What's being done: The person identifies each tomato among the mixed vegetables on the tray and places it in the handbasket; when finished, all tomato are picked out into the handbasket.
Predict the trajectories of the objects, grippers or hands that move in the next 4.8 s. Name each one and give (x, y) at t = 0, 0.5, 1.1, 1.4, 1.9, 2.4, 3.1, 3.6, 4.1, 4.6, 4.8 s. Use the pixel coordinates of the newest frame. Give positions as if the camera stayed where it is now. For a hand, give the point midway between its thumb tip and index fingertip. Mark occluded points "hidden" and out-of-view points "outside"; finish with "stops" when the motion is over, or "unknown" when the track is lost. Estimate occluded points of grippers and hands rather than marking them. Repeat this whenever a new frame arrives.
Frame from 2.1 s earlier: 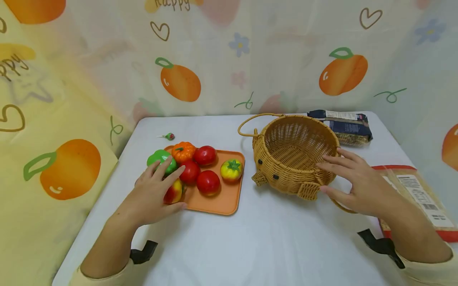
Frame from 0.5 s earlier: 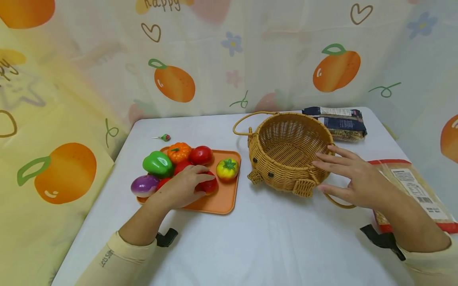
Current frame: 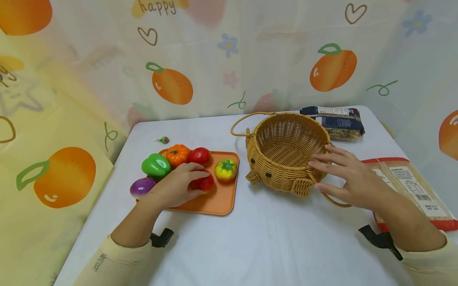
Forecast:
red toy tomato: (203, 181) (207, 166) (235, 143) (251, 135) (276, 139) (283, 150) (274, 154) (270, 158) stops
left hand: (202, 185) (206, 169) (234, 146) (250, 138) (276, 143) (284, 152) (281, 152) (254, 145) (233, 157) (232, 172) (235, 173)

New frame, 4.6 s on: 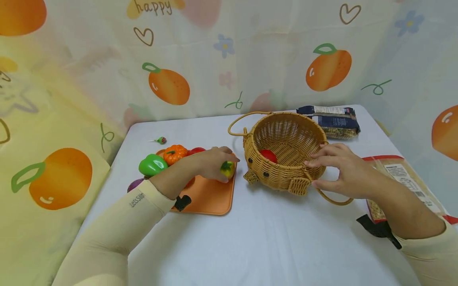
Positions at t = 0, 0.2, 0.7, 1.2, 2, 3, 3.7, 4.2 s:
red and yellow toy tomato: (226, 168) (227, 169) (226, 170) (222, 164) (227, 144) (280, 145) (291, 158) (282, 143)
left hand: (230, 171) (232, 173) (228, 174) (225, 167) (231, 146) (282, 147) (285, 153) (276, 146)

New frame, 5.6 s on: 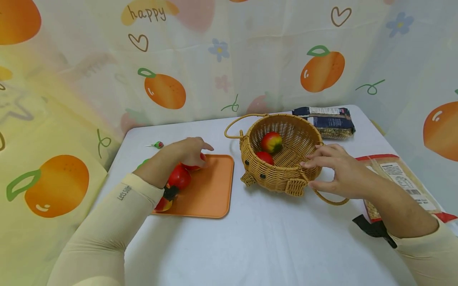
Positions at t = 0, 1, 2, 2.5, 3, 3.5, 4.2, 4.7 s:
red and yellow toy tomato: (195, 162) (197, 160) (206, 149) (223, 133) (252, 131) (276, 146) (275, 153) (302, 158)
left hand: (207, 159) (200, 162) (208, 152) (225, 135) (253, 134) (274, 149) (274, 153) (271, 151)

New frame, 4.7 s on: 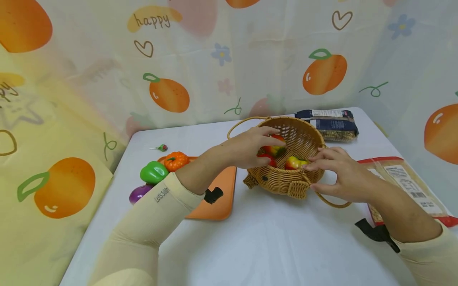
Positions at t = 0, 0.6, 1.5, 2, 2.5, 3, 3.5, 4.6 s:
red toy tomato: (184, 180) (184, 180) (184, 180) (182, 181) (183, 181) (184, 182) (188, 179) (230, 146)
left hand: (273, 153) (230, 150) (189, 176) (185, 182) (184, 183) (185, 183) (190, 180) (230, 149)

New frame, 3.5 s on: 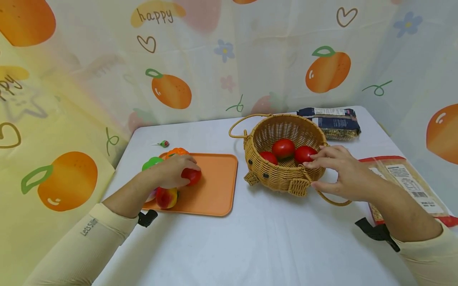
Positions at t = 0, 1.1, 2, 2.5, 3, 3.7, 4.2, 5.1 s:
red toy tomato: (190, 175) (232, 143) (268, 141) (271, 150) (266, 146) stops
left hand: (192, 177) (232, 146) (269, 143) (272, 151) (272, 152) (234, 155) (200, 171) (173, 197)

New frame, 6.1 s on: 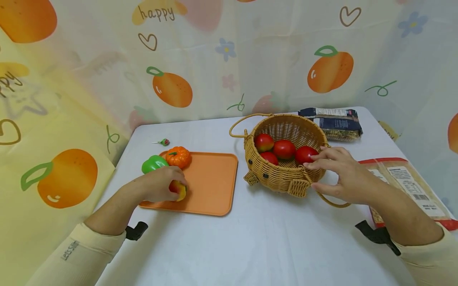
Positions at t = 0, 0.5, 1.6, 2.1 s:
red and yellow toy tomato: (177, 190) (190, 176) (254, 135) (275, 145)
left hand: (179, 191) (193, 177) (254, 139) (275, 149)

